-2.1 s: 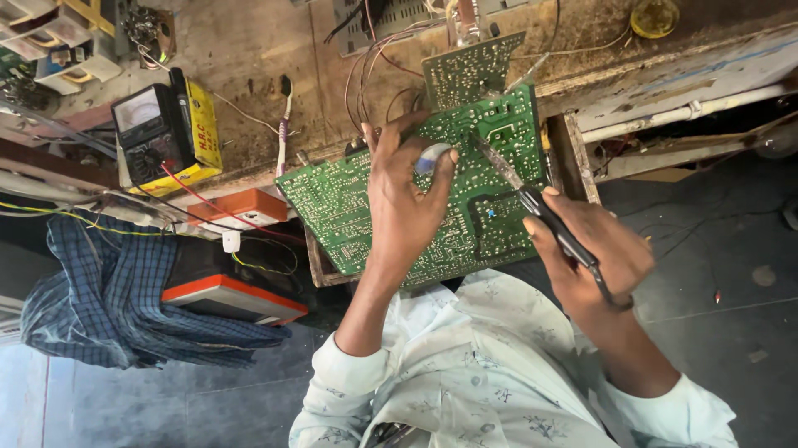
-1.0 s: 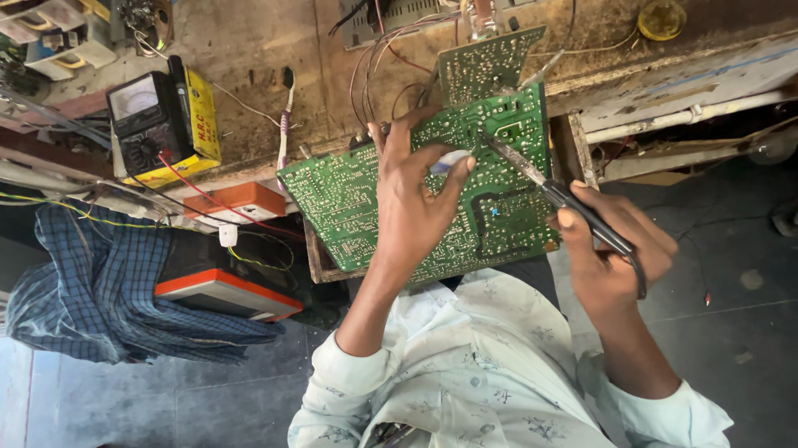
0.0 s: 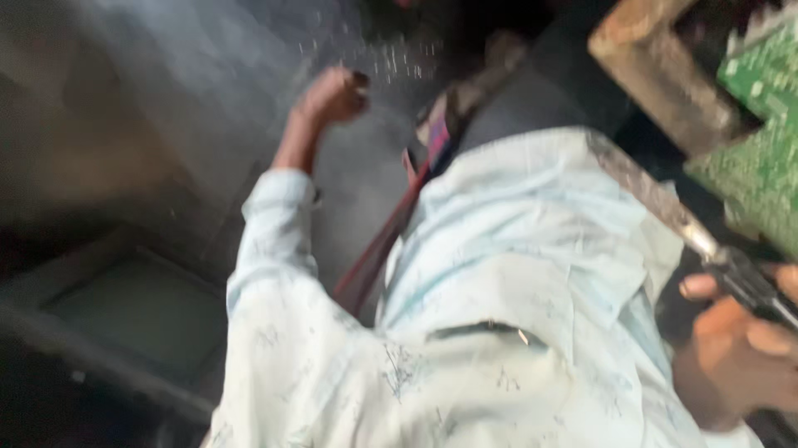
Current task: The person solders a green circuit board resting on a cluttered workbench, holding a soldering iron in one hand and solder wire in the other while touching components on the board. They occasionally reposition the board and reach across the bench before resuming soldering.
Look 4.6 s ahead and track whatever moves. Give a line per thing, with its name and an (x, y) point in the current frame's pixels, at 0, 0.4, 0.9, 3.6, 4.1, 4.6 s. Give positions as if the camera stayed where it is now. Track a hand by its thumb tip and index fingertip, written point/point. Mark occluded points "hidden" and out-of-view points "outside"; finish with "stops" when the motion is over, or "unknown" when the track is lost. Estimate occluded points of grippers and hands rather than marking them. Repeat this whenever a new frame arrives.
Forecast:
soldering iron: (717, 255) outside outside outside outside outside
small white and blue solder wire spool: (360, 87) (491, 58) (767, 252) hidden hidden hidden
left hand: (365, 71)/(364, 62) (508, 75)/(496, 65) (783, 281)/(791, 270) outside unknown
right hand: (732, 305)/(732, 269) (770, 297)/outside outside outside outside outside

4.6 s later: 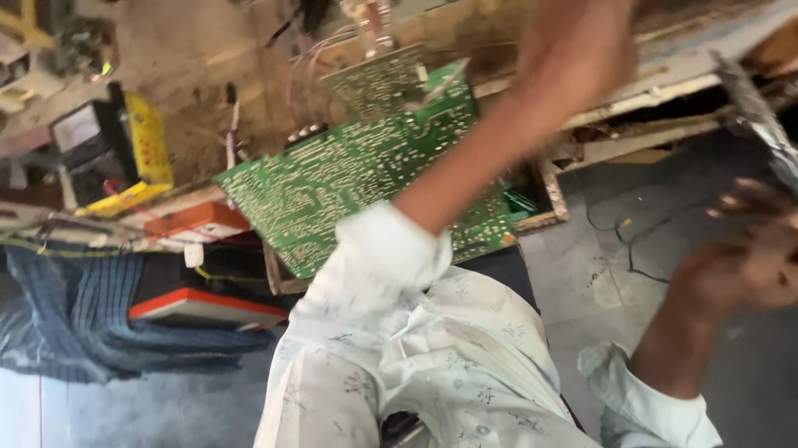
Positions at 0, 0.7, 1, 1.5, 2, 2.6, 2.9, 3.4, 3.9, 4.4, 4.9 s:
soldering iron: (771, 137) (659, 180) (558, 197) (495, 190) (485, 182) (470, 192) (457, 202) (452, 203) (454, 201) stops
left hand: (623, 42)/outside (417, 356)/(409, 349) (377, 161)/(369, 159) (376, 153)/(376, 151) (375, 153)/(376, 148) (378, 152)/(377, 155) (380, 154)/(378, 156) (381, 153)/(379, 158) (383, 154)/(378, 151) stops
right hand: (784, 220)/(762, 204) (680, 228)/(685, 213) (581, 224)/(597, 195) (514, 210)/(524, 187) (504, 204)/(514, 178) (480, 212)/(495, 193) (464, 223)/(478, 204) (458, 224)/(468, 202) (459, 222)/(470, 195) (460, 220)/(468, 190) (456, 217)/(465, 186)

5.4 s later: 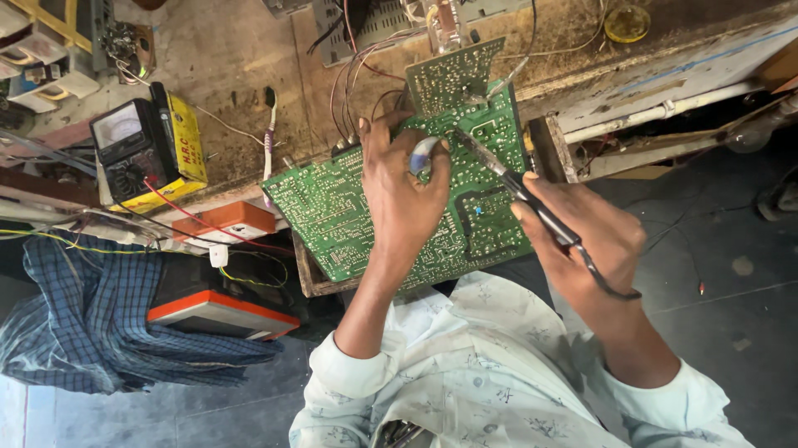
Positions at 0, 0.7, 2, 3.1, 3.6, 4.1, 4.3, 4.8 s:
soldering iron: (515, 185) (504, 189) (518, 197) (519, 198) (522, 193) (514, 199) (510, 227) (541, 242)
small white and blue solder wire spool: (423, 153) (419, 154) (419, 163) (418, 162) (418, 160) (414, 165) (382, 201) (307, 368)
large green circuit board: (404, 197) (402, 197) (403, 200) (404, 200) (404, 198) (412, 194) (452, 176) (459, 205)
left hand: (438, 149)/(433, 142) (436, 150)/(431, 144) (436, 157)/(430, 155) (437, 158)/(430, 156) (437, 157)/(429, 155) (436, 162)/(423, 156) (403, 202)/(385, 193) (310, 363)/(306, 360)
right hand: (517, 209)/(531, 176) (510, 215)/(524, 183) (525, 222)/(540, 192) (525, 222)/(539, 192) (530, 217)/(542, 187) (524, 218)/(537, 191) (522, 250)/(532, 226) (581, 251)/(574, 253)

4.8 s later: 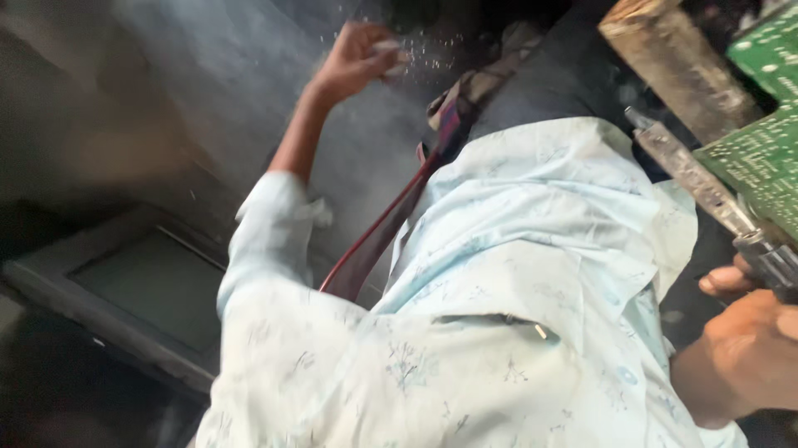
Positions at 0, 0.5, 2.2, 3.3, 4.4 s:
soldering iron: (746, 239) outside outside outside outside
small white and blue solder wire spool: (389, 52) outside hidden outside outside
large green circuit board: (767, 137) (767, 137) (767, 137) outside outside
left hand: (398, 53)/(395, 42) outside outside outside outside
right hand: (772, 295)/(747, 279) outside outside outside outside

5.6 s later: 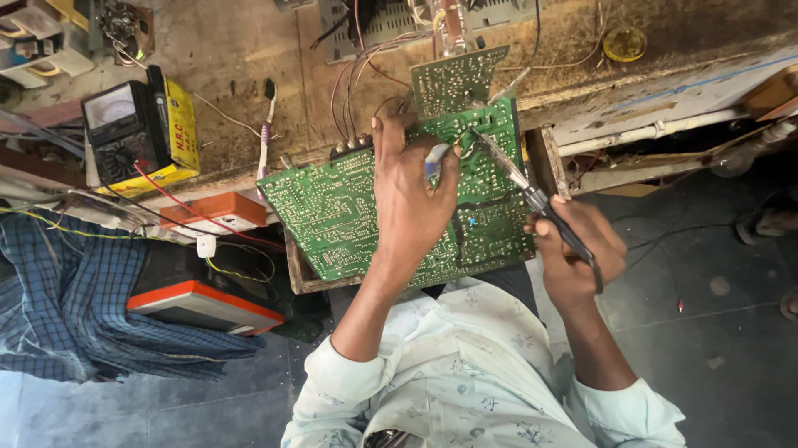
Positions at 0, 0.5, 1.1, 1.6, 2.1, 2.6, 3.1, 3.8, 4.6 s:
soldering iron: (536, 199) (536, 198) (530, 201) (525, 202) (525, 200) (533, 196) (534, 195) (530, 184) (528, 182)
right hand: (541, 220)/(555, 200) (541, 221)/(556, 198) (532, 223)/(550, 200) (528, 223)/(545, 200) (528, 220)/(547, 198) (538, 216)/(555, 192) (540, 216)/(556, 190) (534, 207)/(551, 181) (533, 205)/(549, 181)

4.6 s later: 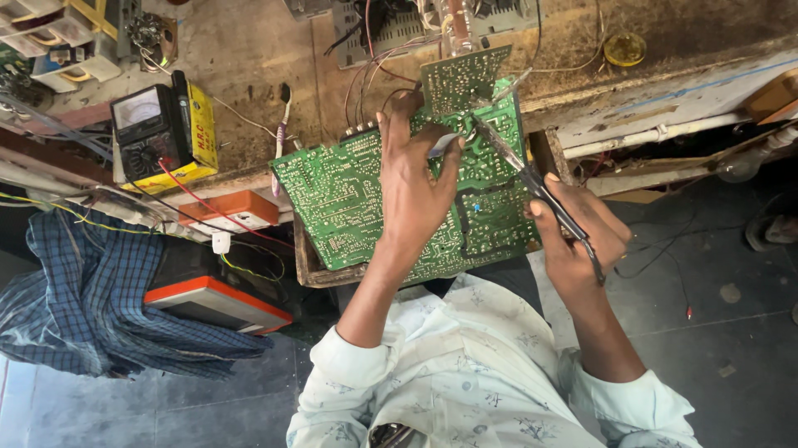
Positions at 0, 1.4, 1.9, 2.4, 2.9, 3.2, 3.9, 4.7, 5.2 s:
soldering iron: (531, 179) hidden (587, 195) (588, 222) (591, 230) (673, 216) (705, 234) (711, 233) (605, 230)
small white and blue solder wire spool: (441, 146) (296, 327) (306, 321) (317, 313) (331, 304) (511, 201) (579, 143) (655, 80) (459, 176)
large green circuit board: (407, 190) (425, 210) stops
wooden drawer: (546, 156) (546, 156) (515, 201) (551, 194) (553, 202) (560, 203) stops
left hand: (456, 146)/(450, 135) (301, 323)/(295, 318) (346, 281)/(339, 271) (345, 294)/(341, 287) (343, 294)/(335, 288) (517, 212)/(514, 192) unknown
right hand: (536, 202)/(551, 179) (707, 230)/(729, 211) (550, 240)/(580, 206) (532, 274)/(576, 236) (554, 265)/(578, 238) (625, 247)/(655, 226) (654, 258)/(694, 241) (688, 273)/(713, 244) (614, 263)/(627, 233)

